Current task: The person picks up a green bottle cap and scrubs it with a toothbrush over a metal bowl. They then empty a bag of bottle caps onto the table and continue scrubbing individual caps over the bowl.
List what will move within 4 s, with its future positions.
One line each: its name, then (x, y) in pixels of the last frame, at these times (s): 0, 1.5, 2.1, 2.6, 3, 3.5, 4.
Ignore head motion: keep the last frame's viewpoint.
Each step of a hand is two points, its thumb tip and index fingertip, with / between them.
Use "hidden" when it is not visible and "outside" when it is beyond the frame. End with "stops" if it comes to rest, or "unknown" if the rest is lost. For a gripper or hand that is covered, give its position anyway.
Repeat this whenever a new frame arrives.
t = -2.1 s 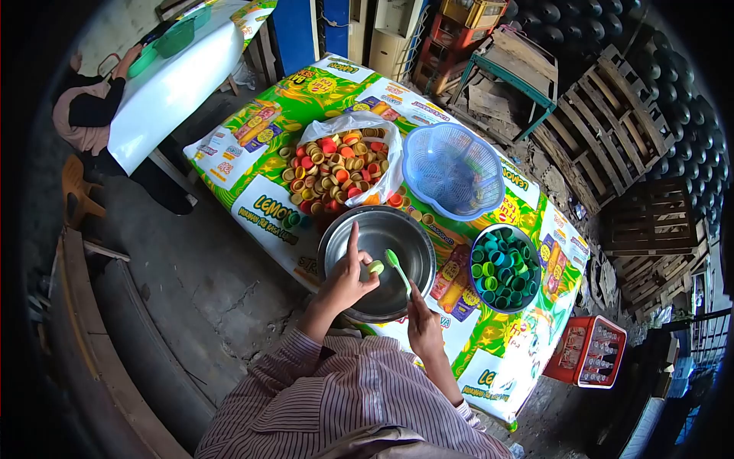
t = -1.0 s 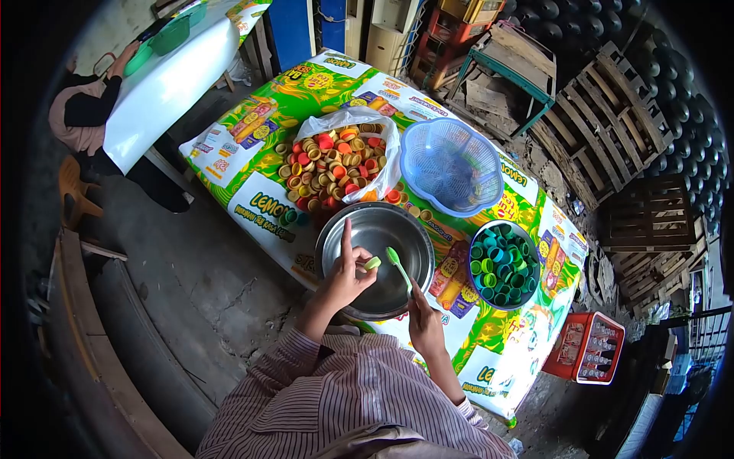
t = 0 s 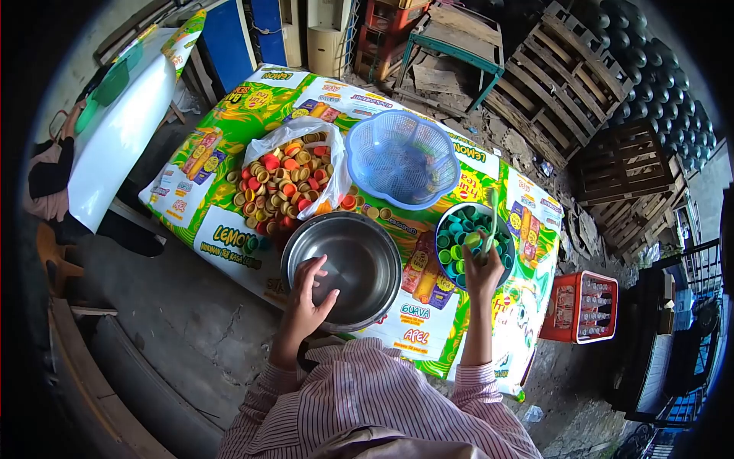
green and white toothbrush: (493, 224) (409, 279) (397, 291) (368, 275) (356, 279) stops
pale green bottle cap: (473, 240) (463, 224) stops
left hand: (336, 292)/(325, 257) (334, 287)/(337, 267) (346, 284)/(345, 270) (326, 271)/(334, 272) (330, 275)/(338, 274) (329, 273)/(339, 273) (340, 279)/(345, 279)
right hand: (466, 248)/(479, 232) (402, 299)/(408, 280) (394, 312)/(399, 295) (385, 311)/(383, 284) (372, 310)/(370, 286) (374, 312)/(373, 287) (376, 306)/(375, 282)

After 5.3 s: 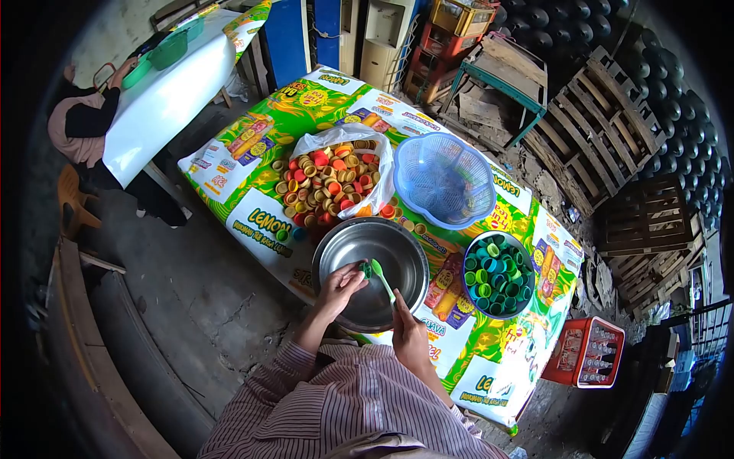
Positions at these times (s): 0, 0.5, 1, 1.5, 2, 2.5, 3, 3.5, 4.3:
green and white toothbrush: (384, 281) (385, 282) (381, 283) (390, 281) (390, 285) (385, 294) (397, 287) (397, 277) (490, 262)
left hand: (360, 274)/(365, 261) (356, 268)/(365, 271) (353, 264)/(365, 270) (367, 280)/(361, 254) (363, 282)/(356, 244) (365, 287)/(357, 248) (365, 289)/(371, 272) (388, 314)/(380, 266) (284, 248)/(278, 233)
right hand: (395, 316)/(399, 292) (396, 316)/(400, 293) (396, 317)/(397, 293) (397, 318)/(399, 299) (399, 317)/(396, 300) (396, 320)/(392, 303) (411, 322)/(413, 299) (387, 310)/(391, 308) (473, 287)/(487, 278)

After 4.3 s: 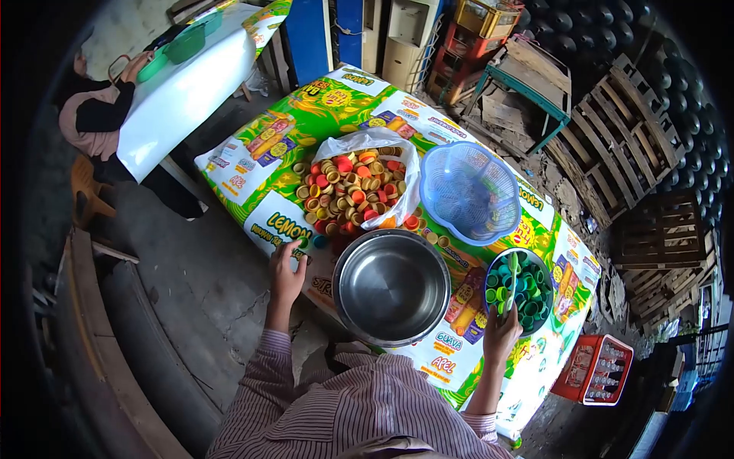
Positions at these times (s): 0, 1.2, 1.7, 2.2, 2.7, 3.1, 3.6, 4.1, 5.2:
green and white toothbrush: (513, 282) (453, 324) (454, 340) (422, 304) (413, 296) (409, 295) (417, 301) (411, 308) (415, 309)
lime green bottle cap: (297, 252) (385, 302) (387, 304) (398, 292) (397, 287) (399, 284) (398, 294) (400, 299) (401, 302)
left hand: (304, 257)/(299, 242) (383, 306)/(388, 265) (386, 303)/(390, 277) (387, 283)/(390, 284) (386, 285)/(393, 286) (389, 284)/(393, 284) (392, 291)/(396, 284) stops
right hand: (494, 307)/(508, 299) (439, 348)/(446, 335) (437, 364)/(445, 352) (425, 339)/(434, 315) (420, 332)/(426, 307) (421, 329)/(426, 302) (424, 336)/(431, 310) (416, 346)/(423, 318) (418, 344)/(430, 319)

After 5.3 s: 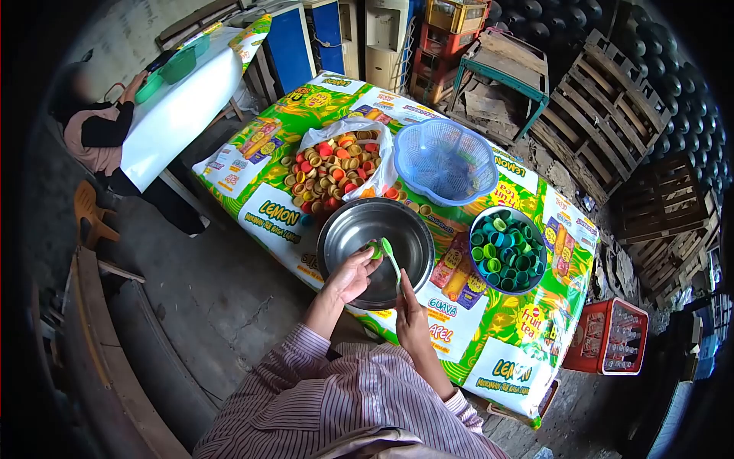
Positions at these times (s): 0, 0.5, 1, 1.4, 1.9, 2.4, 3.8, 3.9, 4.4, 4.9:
green and white toothbrush: (395, 264) (400, 262) (398, 259) (385, 253) (389, 253) (389, 253) (391, 257) (404, 255) (428, 249) (450, 243)
lime green bottle cap: (374, 250) (377, 249) (375, 246) (368, 241) (368, 240) (374, 237) (375, 250) (374, 250) (378, 258) (441, 260)
left hand: (370, 250)/(375, 244) (368, 247)/(373, 245) (365, 243)/(369, 242) (358, 241)/(366, 242) (357, 233)/(372, 236) (361, 237)/(367, 234) (368, 250)/(373, 244) (373, 251)/(374, 244) (382, 267)/(382, 235) (348, 248)/(341, 222)
right hand: (399, 300)/(406, 271) (402, 301)/(411, 272) (400, 297)/(409, 269) (391, 292)/(396, 261) (396, 291)/(401, 262) (395, 291)/(398, 264) (402, 294)/(405, 267) (412, 289)/(417, 263) (415, 283)/(421, 273) (440, 268)/(444, 274)

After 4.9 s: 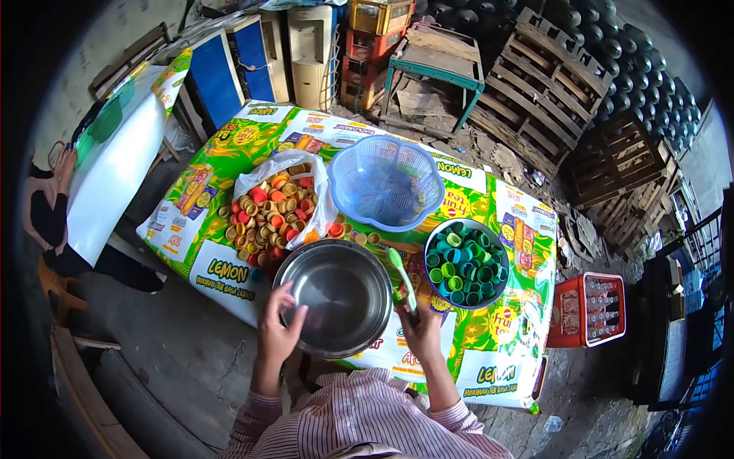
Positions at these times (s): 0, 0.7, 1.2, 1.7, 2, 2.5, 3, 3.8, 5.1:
green and white toothbrush: (405, 278) (446, 288) (442, 286) (439, 298) (438, 298) (429, 301) (384, 303) (353, 308) (350, 312)
teal blue bottle cap: (257, 275) (255, 274) (287, 286) (331, 301) (330, 300) (320, 297) (325, 302) (331, 307) (330, 299)
left hand: (303, 308)/(289, 284) (261, 279)/(249, 266) (293, 293)/(284, 278) (334, 311)/(333, 293) (333, 310)/(329, 288) (323, 308)/(317, 274) (331, 314)/(326, 279) (334, 315)/(291, 264) (328, 305)/(332, 290)
right hand: (400, 306)/(405, 310) (433, 311)/(439, 304) (431, 311)/(437, 300) (427, 321)/(433, 320) (427, 322)/(432, 312) (420, 326)/(423, 315) (389, 339)/(397, 315) (373, 342)/(368, 315) (374, 346)/(367, 321)

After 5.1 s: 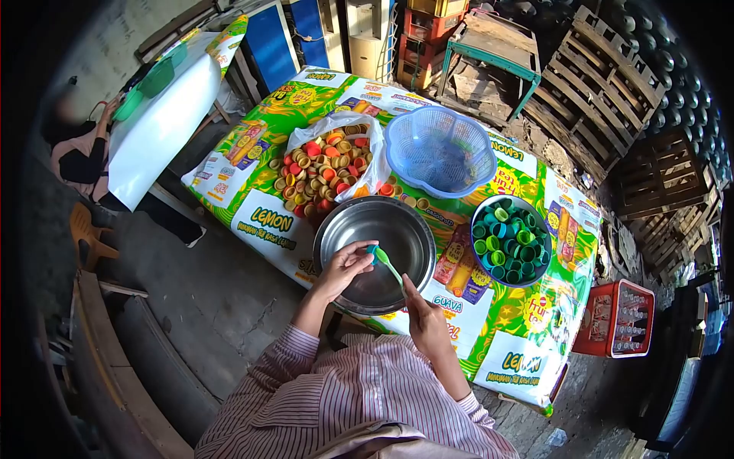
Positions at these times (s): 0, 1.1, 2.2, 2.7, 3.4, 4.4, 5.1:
green and white toothbrush: (391, 267) (394, 263) (386, 268) (387, 271) (401, 261) (401, 257) (512, 220)
teal blue bottle cap: (373, 252) (369, 260) (371, 256) (368, 261) (373, 254) (386, 279) hidden
left hand: (370, 258)/(376, 244) (360, 247)/(371, 260) (361, 247)/(374, 255) (360, 242)/(376, 264) (378, 240)/(370, 262) (387, 294)/(387, 265) (288, 221)/(275, 198)
right hand: (410, 306)/(406, 278) (410, 306)/(408, 277) (405, 306)/(403, 277) (412, 305)/(404, 277) (422, 300)/(420, 270) (395, 289)/(400, 289) (490, 243)/(496, 252)

